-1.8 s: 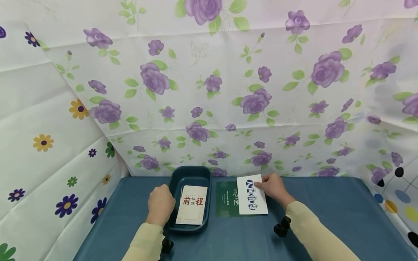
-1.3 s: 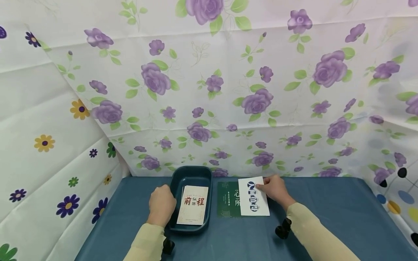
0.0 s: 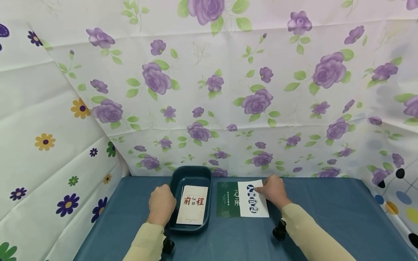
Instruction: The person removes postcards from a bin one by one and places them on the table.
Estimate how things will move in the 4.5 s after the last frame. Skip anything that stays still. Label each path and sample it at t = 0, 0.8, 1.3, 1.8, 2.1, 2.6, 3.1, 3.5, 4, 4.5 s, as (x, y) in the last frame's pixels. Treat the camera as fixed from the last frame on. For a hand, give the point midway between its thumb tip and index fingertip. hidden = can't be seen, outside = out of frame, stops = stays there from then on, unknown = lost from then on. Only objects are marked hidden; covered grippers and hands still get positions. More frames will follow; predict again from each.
right hand: (256, 189) (256, 188) (256, 189) (255, 186) (248, 183) (225, 181) (204, 181) (196, 186) (192, 192) (193, 198)

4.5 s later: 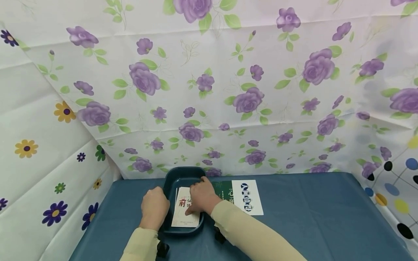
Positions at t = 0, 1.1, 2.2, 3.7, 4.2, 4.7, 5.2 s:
cream postcard with red characters: (186, 207) (187, 206) (189, 203) (227, 170) (238, 171) (255, 183) (261, 194)
right hand: (188, 199) (189, 197) (188, 187) (229, 157) (241, 155) (254, 163) (257, 176)

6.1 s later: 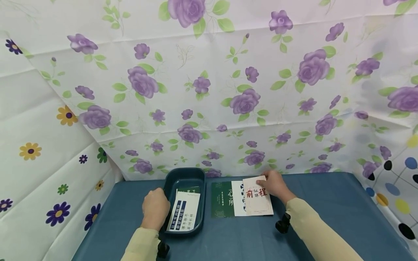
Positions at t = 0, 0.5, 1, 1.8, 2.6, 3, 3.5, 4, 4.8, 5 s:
right hand: (254, 178) (254, 179) (255, 182) (255, 182) (256, 180) (256, 180) (254, 177) (239, 172) (195, 179) (188, 182)

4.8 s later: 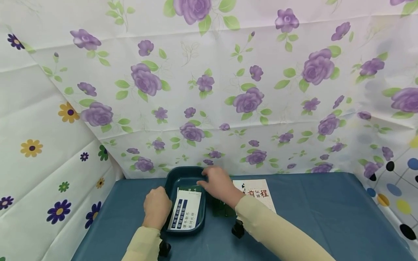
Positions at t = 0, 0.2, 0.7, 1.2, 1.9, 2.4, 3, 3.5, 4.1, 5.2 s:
white postcard with blue stripes: (185, 210) (185, 210) (185, 210) (184, 210) (187, 208) (188, 204) (188, 206) (187, 207) (191, 195) (213, 170)
right hand: (197, 178) (190, 180) (181, 190) (184, 197) (187, 198) (186, 191) (186, 188) (188, 191) (190, 176) (218, 152)

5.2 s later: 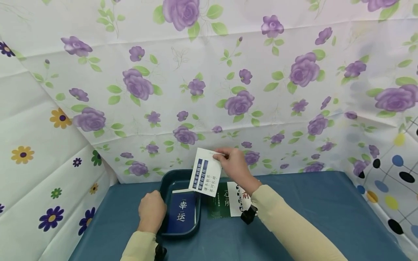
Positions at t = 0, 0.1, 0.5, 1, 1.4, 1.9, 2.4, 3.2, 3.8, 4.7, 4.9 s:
white postcard with blue stripes: (206, 172) (212, 171) (232, 172) (251, 178) (259, 188) (261, 195) stops
right hand: (211, 153) (216, 152) (233, 152) (248, 158) (256, 170) (256, 177) (256, 181) (256, 181) (256, 181) (255, 179) (255, 176)

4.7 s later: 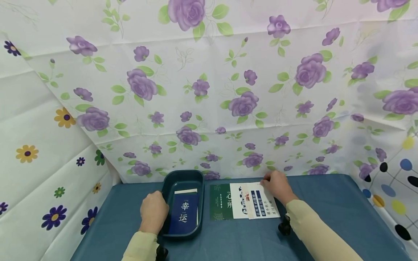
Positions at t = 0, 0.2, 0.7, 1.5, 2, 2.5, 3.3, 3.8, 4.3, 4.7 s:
right hand: (258, 180) (258, 178) (245, 172) (200, 178) (183, 192) (182, 201) (184, 205) (184, 203) (184, 202) (182, 197)

